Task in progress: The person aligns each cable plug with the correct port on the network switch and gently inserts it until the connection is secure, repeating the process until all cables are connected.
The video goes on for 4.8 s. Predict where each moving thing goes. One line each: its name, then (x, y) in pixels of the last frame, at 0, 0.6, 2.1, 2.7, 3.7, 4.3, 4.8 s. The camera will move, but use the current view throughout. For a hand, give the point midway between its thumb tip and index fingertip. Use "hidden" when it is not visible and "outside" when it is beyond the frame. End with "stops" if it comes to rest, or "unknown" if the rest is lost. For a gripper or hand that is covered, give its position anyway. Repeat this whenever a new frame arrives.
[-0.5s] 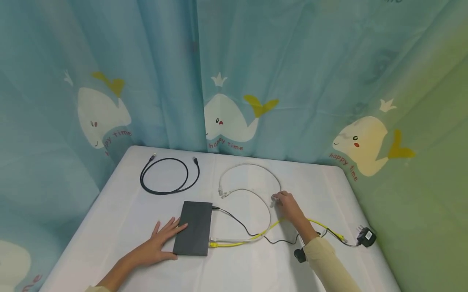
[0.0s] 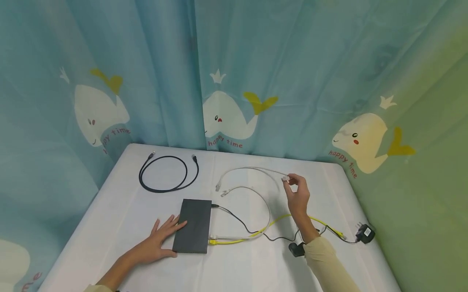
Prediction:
light gray network cable: (254, 168) (263, 181) (266, 254) (258, 274) (292, 220) (245, 230) (239, 225)
right hand: (288, 178) (309, 169) (266, 190) (243, 208) (324, 147) (260, 198) (232, 216)

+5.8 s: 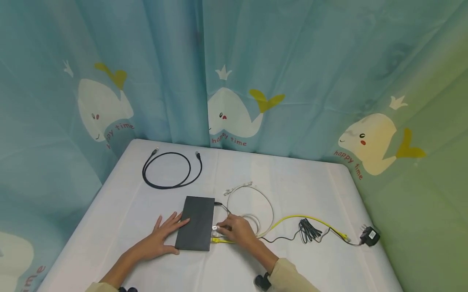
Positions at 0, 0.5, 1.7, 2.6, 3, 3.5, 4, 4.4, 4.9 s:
light gray network cable: (255, 217) (255, 218) (254, 220) (253, 221) (254, 224) (254, 225) (253, 225) (254, 226) (229, 230)

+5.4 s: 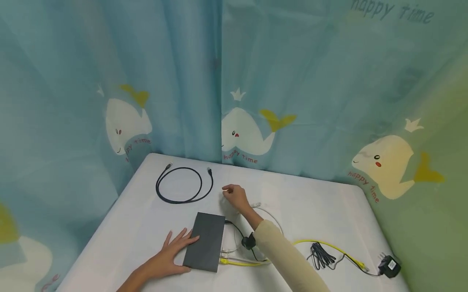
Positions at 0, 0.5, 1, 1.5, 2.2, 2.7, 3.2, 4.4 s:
black network cable: (178, 202) (178, 202) (178, 202) (181, 202) (179, 200) (190, 197) (224, 204) (248, 207)
right hand: (223, 191) (218, 180) (215, 175) (212, 174) (216, 171) (230, 156) (260, 167) (232, 243)

